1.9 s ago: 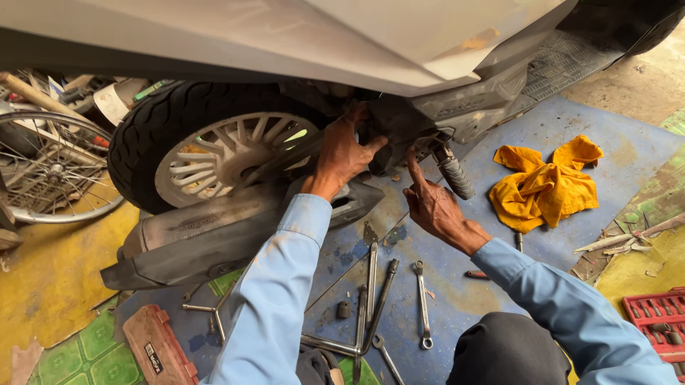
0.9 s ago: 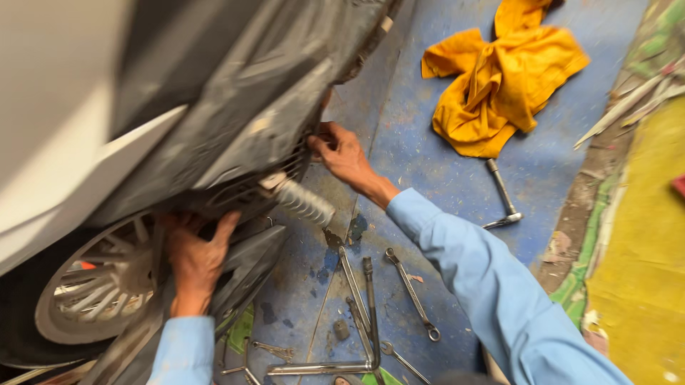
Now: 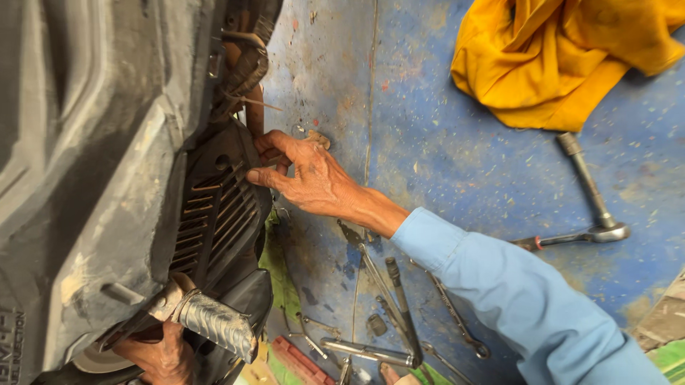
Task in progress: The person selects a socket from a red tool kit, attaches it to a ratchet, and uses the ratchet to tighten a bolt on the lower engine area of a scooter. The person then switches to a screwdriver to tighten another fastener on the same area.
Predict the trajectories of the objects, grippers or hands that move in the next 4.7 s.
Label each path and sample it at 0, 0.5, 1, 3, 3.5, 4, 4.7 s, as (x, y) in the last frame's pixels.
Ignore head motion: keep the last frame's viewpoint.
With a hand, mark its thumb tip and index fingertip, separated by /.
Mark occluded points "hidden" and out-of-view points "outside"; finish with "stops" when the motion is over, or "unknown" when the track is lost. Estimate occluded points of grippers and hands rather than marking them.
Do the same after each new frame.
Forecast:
left hand: (175, 317)/(125, 312) (172, 316)/(137, 288) (162, 315)/(104, 304) unknown
right hand: (252, 179)/(259, 154) (249, 176)/(256, 145) (251, 176)/(257, 146) outside unknown

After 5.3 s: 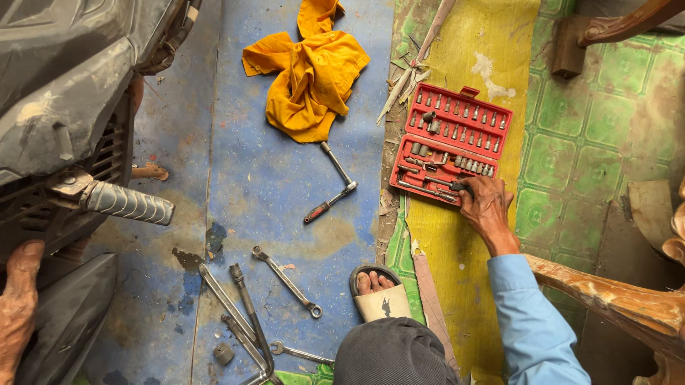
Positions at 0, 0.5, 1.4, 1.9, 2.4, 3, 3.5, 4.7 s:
black-handled screwdriver: (454, 185) (457, 185) (487, 178) (450, 117) (371, 226) (348, 240) stops
left hand: (42, 256)/(9, 230) (45, 251)/(7, 232) (51, 246)/(9, 239) (44, 244)/(1, 248) (48, 247)/outside (39, 264)/outside (54, 253)/(7, 267) (59, 247)/(17, 238)
right hand: (460, 188)/(459, 177) (465, 187)/(464, 179) (468, 167)/(481, 167) (430, 111)/(439, 124) (366, 230)/(370, 227) (421, 109)/(428, 99) (442, 142)/(444, 133) (480, 125)/(480, 128)

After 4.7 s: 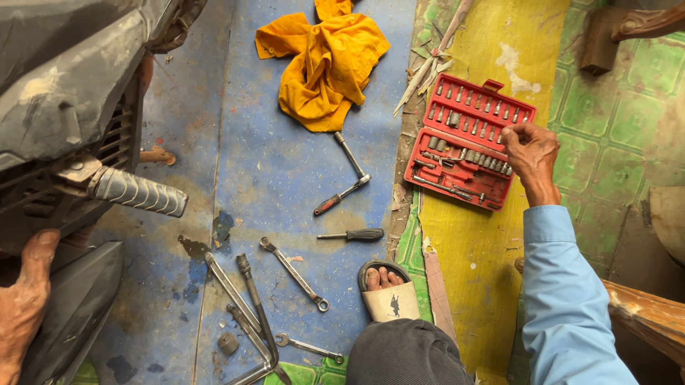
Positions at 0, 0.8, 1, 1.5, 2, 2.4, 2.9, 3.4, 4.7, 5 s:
wide grey metal socket: (454, 119) (454, 119) (454, 119) (454, 119) (454, 119) (454, 119) (454, 120) (451, 148) stops
left hand: (63, 231)/(19, 220) (60, 230)/outside (56, 230)/outside (60, 227)/(23, 241) (56, 230)/(9, 235) (54, 234)/(10, 227) (53, 234)/outside (53, 239)/(8, 236) (53, 248)/(6, 252) (53, 239)/(31, 215)
right hand: (502, 121)/(501, 124) (451, 150)/(452, 139) (448, 150)/(452, 136) (444, 147)/(450, 141) (460, 146)/(460, 144) (455, 148)/(458, 145) (445, 120)/(448, 107) (440, 151)/(453, 142) (447, 145)/(448, 145) (486, 142)/(483, 138)

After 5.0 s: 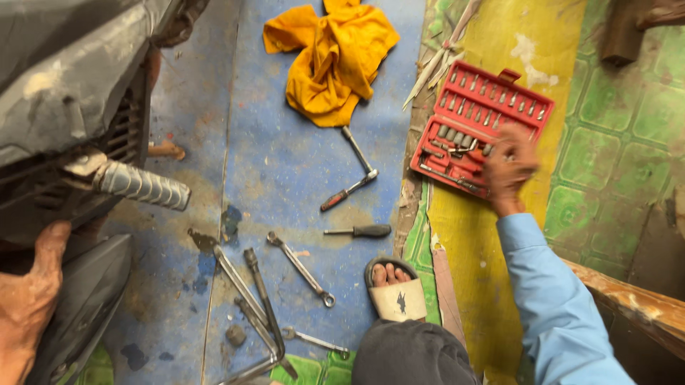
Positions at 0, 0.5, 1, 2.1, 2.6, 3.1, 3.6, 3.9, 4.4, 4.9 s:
small metal socket: (346, 132) (346, 132) (346, 132) (346, 132) (346, 132) (346, 132) (346, 132) (346, 132) (346, 132) (335, 142)
left hand: (69, 230)/(48, 207) (66, 228)/(18, 242) (44, 242)/(46, 214) (333, 223)/(320, 191) (364, 219)/(349, 193) (359, 221)/(344, 197) (352, 219)/(339, 197) (350, 221)/(337, 198) (345, 222)/(331, 195) (345, 222)/(338, 215)
right hand: (499, 137)/(496, 133) (468, 142)/(469, 143) (487, 145)/(487, 140) (474, 150)/(471, 139) (471, 144)/(472, 147) (467, 138)/(471, 138) (476, 139)/(477, 139) (478, 135)/(478, 135) (496, 143)/(491, 139) (462, 156)/(459, 150)

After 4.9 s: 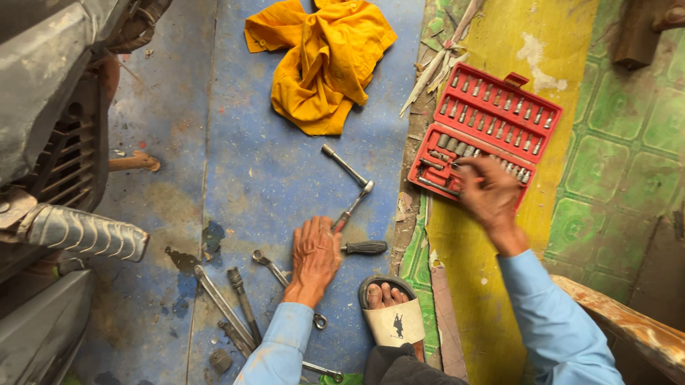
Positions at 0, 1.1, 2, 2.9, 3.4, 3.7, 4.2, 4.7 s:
red-handled ratchet with extension: (361, 194) (342, 266) (362, 230) stops
small metal socket: (326, 150) (319, 202) (321, 213) stops
left hand: (337, 235)/(330, 227) (319, 201)/(318, 196) (330, 216)/(325, 212) (330, 219)/(324, 215) stops
right hand: (463, 166)/(460, 160) (327, 208)/(327, 205) (470, 168)/(476, 159) (440, 178)/(440, 173) (459, 162)/(459, 159) (451, 157)/(453, 155) (436, 139)/(438, 139) (434, 144)/(438, 125)

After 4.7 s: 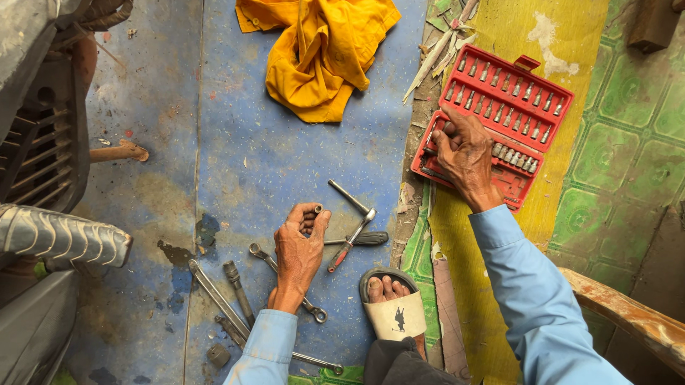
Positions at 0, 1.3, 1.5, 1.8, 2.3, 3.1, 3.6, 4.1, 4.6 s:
small metal socket: (317, 209) (317, 210) (317, 210) (317, 209) (316, 212) (316, 214) (320, 214) (325, 211) (334, 211)
small metal socket: hidden hidden hidden hidden hidden hidden (487, 147) (484, 149) (455, 170)
left hand: (328, 213)/(322, 209) (326, 214)/(321, 210) (325, 214)/(320, 211) (327, 213)/(322, 210) (325, 214)/(320, 211) (326, 218)/(320, 214) (331, 217)/(326, 213) (334, 215)/(329, 212) (344, 216)/(338, 211)
right hand: (437, 132)/(442, 111) (443, 125)/(441, 122) (444, 127)/(441, 122) (437, 143)/(441, 129) (449, 128)/(451, 126) (459, 144)/(460, 136) (486, 148)/(491, 144) (486, 147)/(492, 150) (463, 172)/(462, 168)

